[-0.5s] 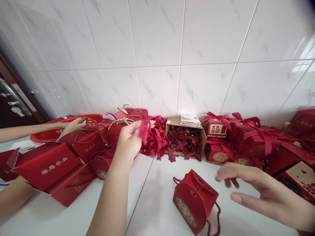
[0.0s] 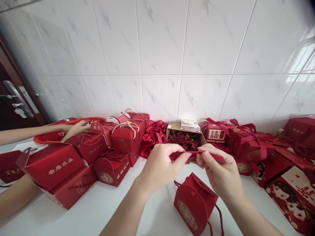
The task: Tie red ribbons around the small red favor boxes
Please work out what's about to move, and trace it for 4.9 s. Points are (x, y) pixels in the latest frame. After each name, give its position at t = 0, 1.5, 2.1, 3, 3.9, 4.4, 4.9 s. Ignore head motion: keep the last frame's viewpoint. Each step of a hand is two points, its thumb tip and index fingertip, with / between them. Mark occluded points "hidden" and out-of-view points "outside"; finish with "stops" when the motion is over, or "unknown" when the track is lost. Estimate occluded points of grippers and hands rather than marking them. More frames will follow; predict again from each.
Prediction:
red satin ribbon: (193, 154) (268, 168) (238, 210) (232, 213) (217, 194) (210, 187) (207, 190)
small red favor box with cord handles: (195, 203) (205, 196) (192, 192) (192, 190) (192, 185) (200, 192) (202, 200)
left hand: (189, 152)/(190, 161) (215, 202)/(195, 182) (194, 189)/(190, 178) (191, 173)/(192, 178) (183, 171)/(182, 165) (188, 176)/(188, 167) (185, 172)/(183, 176)
right hand: (202, 152)/(199, 148) (268, 131)/(270, 131) (211, 181)/(206, 173) (202, 178)/(199, 172) unknown

